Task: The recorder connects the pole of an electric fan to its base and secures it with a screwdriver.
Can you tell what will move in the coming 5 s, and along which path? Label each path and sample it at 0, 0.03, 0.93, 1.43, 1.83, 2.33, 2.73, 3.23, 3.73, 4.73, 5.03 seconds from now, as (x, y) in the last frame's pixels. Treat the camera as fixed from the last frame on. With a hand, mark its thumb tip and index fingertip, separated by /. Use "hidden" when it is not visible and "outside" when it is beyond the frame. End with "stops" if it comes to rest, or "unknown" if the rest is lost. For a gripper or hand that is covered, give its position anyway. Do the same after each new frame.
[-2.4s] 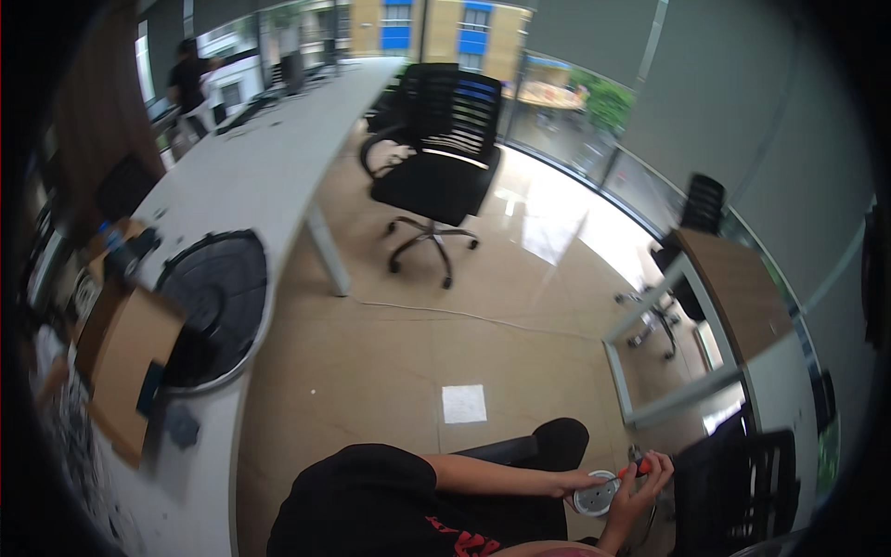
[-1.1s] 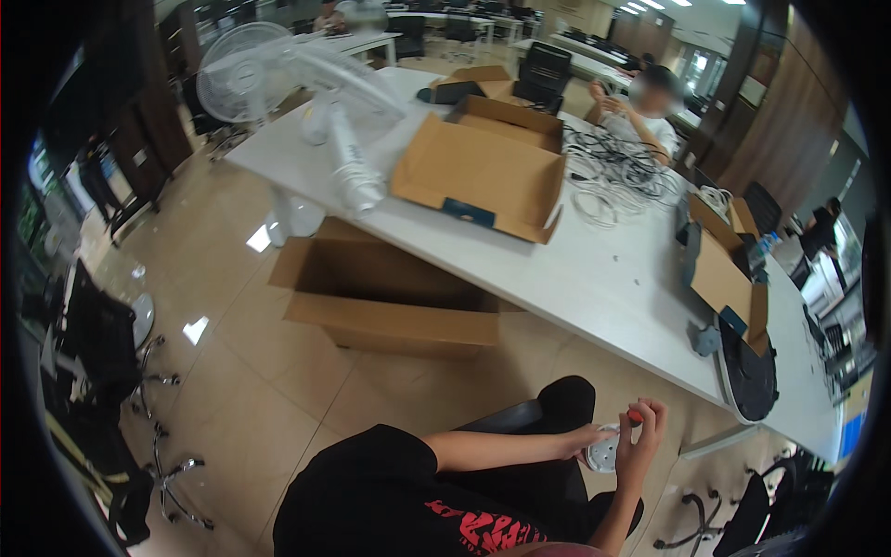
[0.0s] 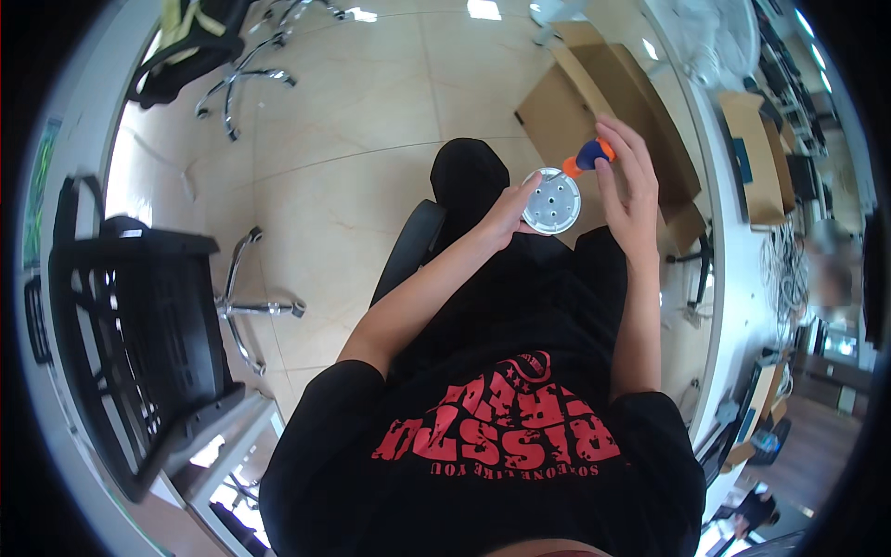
white fan pole with round flange: (550, 201) (545, 200) (535, 195) (583, 225) (618, 269) (647, 312) (650, 346) (647, 368) (636, 385) stops
orange and blue screwdriver: (586, 159) (577, 157) (567, 158) (647, 184) (696, 250) (716, 308) (720, 344) (716, 375) (710, 394) (702, 403) (696, 401)
left hand: (540, 173)/(553, 184) (532, 172)/(545, 183) (518, 169)/(534, 177) (593, 198)/(594, 208) (630, 250)/(626, 257) (665, 296)/(654, 305) (671, 332)/(657, 341) (652, 371)/(648, 367) (640, 386)/(638, 383) stops
right hand: (593, 162)/(601, 139) (581, 162)/(587, 138) (572, 166)/(571, 135) (642, 192)/(648, 172) (686, 248)/(698, 239) (709, 305)/(724, 300) (711, 340)/(727, 339) (710, 375)/(727, 372) (704, 396)/(722, 393) (697, 398)/(714, 406) (690, 398)/(708, 402)

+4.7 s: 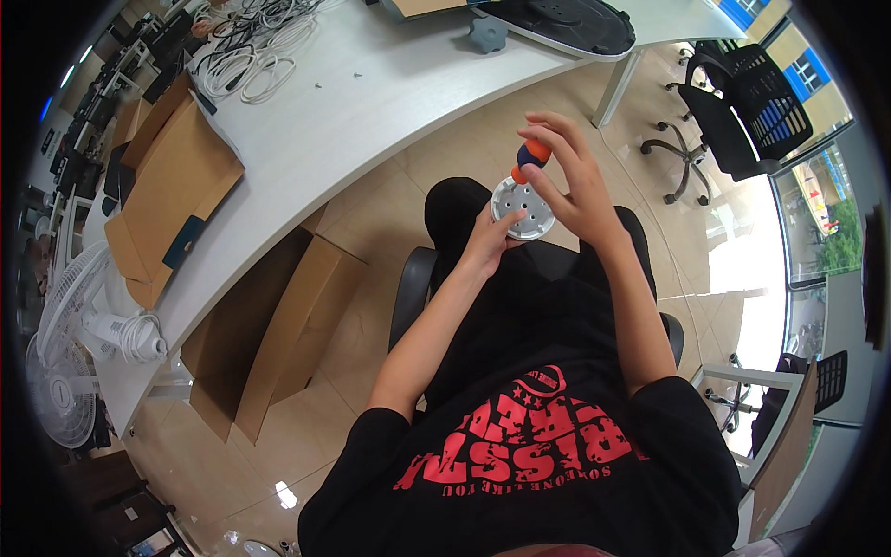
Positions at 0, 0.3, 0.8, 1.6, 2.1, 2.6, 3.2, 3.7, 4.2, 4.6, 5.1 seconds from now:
orange and blue screwdriver: (529, 159) (526, 163) (525, 162) (535, 159) (723, 111) hidden hidden hidden hidden hidden hidden
right hand: (522, 168)/(526, 137) (523, 170)/(519, 141) (543, 166)/(526, 133) (545, 150)/(543, 125) (751, 58)/(721, 30) unknown

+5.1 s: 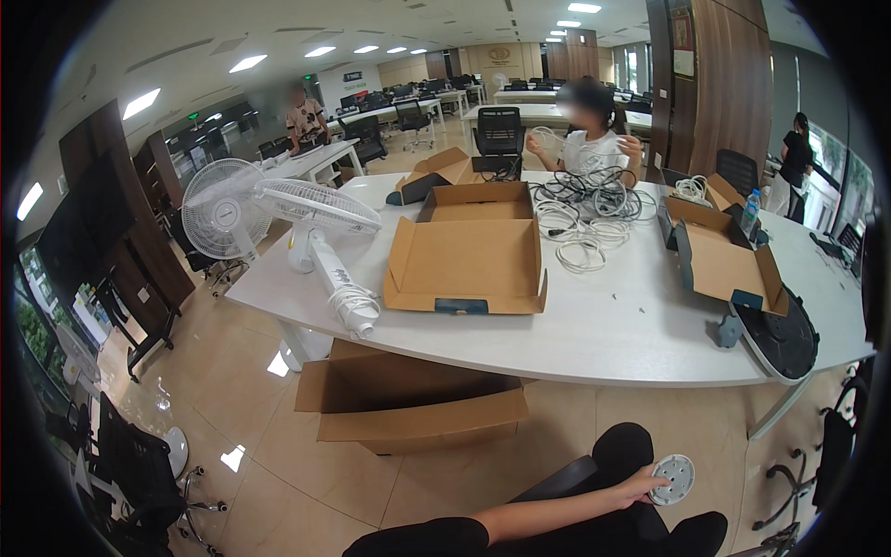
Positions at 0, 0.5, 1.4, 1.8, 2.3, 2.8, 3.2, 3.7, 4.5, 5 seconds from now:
white fan pole with round flange: (671, 479) (669, 480) (661, 477) (657, 471) (652, 463) (654, 450) (683, 447) (699, 452) (720, 483) (717, 489)
left hand: (670, 481)/(671, 471) (670, 479)/(672, 472) (661, 473)/(664, 466) (666, 465)/(670, 459) (649, 439)/(654, 446) (647, 438)/(651, 431) (670, 453)/(674, 432) (673, 464)/(678, 448) (706, 487)/(713, 479) (713, 478)/(714, 475)

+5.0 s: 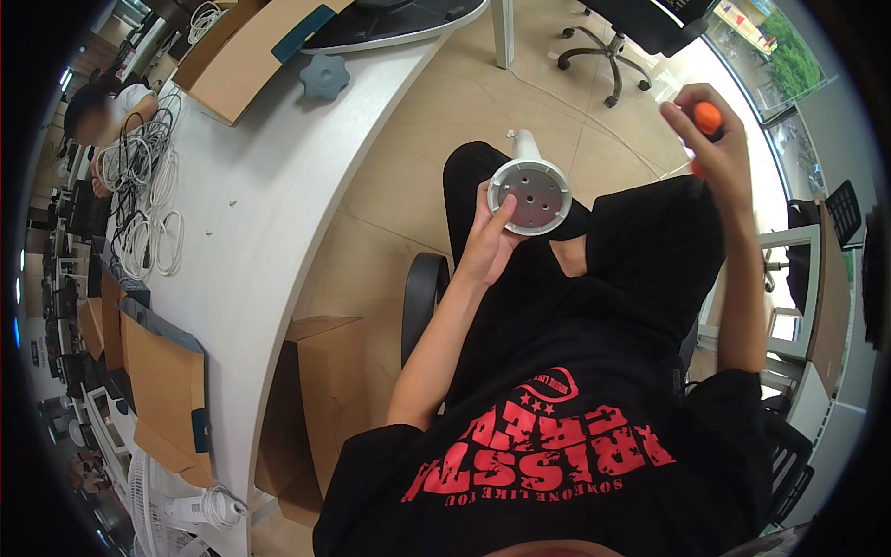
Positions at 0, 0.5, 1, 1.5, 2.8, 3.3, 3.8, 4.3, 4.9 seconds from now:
orange and blue screwdriver: (704, 131) (546, 120) (215, 179) (181, 211) (601, 209) (598, 214) (599, 215) (602, 214) (607, 208)
small metal screw: (209, 233) (209, 233) (209, 233) (209, 233) (525, 214) stops
left hand: (508, 194)/(507, 181) (534, 197)/(518, 162) (543, 197)/(528, 160) (542, 203)/(541, 177) (537, 217)/(515, 158) stops
right hand: (663, 108)/(675, 107) (538, 139)/(545, 69) (212, 194)/(212, 147) (176, 231)/(173, 198) (605, 228)/(622, 193) (604, 228)/(620, 202) (608, 227)/(622, 204) (611, 223)/(625, 201) (616, 219)/(629, 195)

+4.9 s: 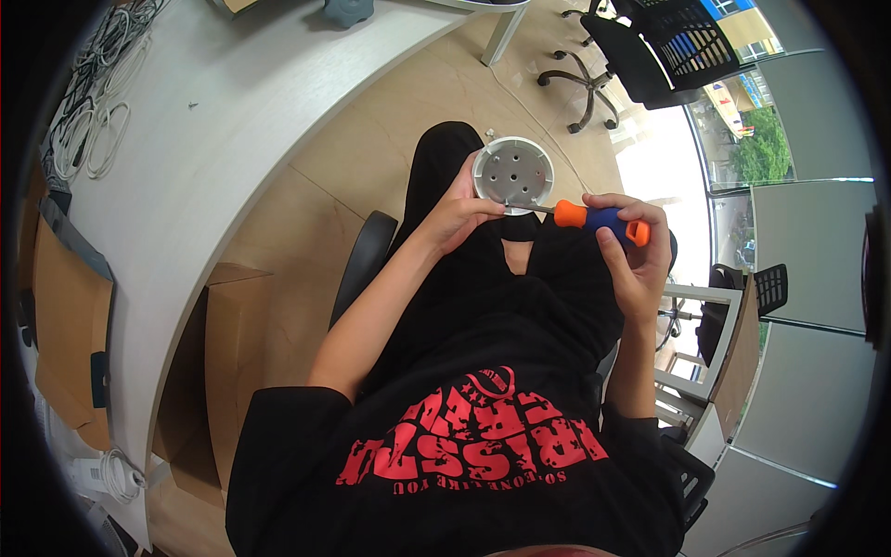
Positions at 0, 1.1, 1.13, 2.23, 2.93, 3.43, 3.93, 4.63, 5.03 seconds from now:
white fan pole with round flange: (512, 174) (517, 174) (515, 173) (506, 173) (497, 162) (513, 164) (507, 165) stops
orange and blue screwdriver: (593, 219) (589, 224) (585, 221) (563, 259) (501, 245) (514, 248) (524, 236) (488, 253) (485, 260)
left hand: (504, 210)/(500, 149) (515, 204)/(506, 143) (515, 204)/(505, 142) (501, 211)/(493, 150) (479, 192)/(479, 153) (498, 194)/(499, 152) (498, 198)/(493, 151) (490, 167)/(503, 151) unknown
right hand: (598, 231)/(617, 213) (590, 234)/(604, 218) (589, 234)/(602, 220) (549, 278)/(553, 251) (513, 262)/(503, 245) (496, 261)/(498, 224) (503, 259)/(497, 242) (470, 268)/(480, 242) (479, 270)/(473, 244)

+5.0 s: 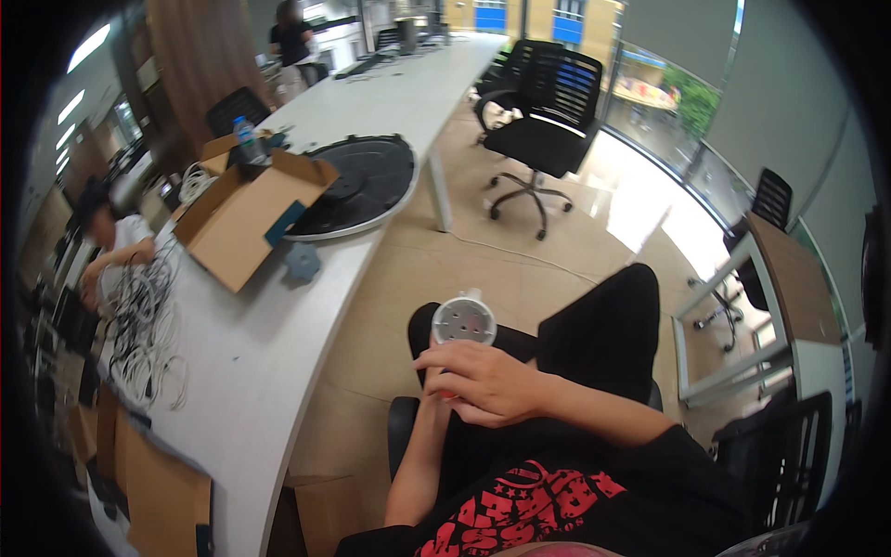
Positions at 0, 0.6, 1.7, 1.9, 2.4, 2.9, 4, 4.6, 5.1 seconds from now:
white fan pole with round flange: (464, 321) (461, 322) (462, 323) (462, 323) (462, 323) (462, 323) (473, 323) (466, 308) (438, 309)
orange and blue screwdriver: (448, 395) hidden hidden (614, 475) (603, 441) (538, 449) (526, 342) (445, 301) (436, 308)
right hand: (450, 404)/(433, 390) (440, 399)/(430, 381) (693, 543)/outside (663, 544)/(551, 549) (609, 550)/(554, 551) (781, 463)/(687, 497) (502, 335)/(505, 326) (445, 306)/(422, 242) (447, 324)/(426, 280)

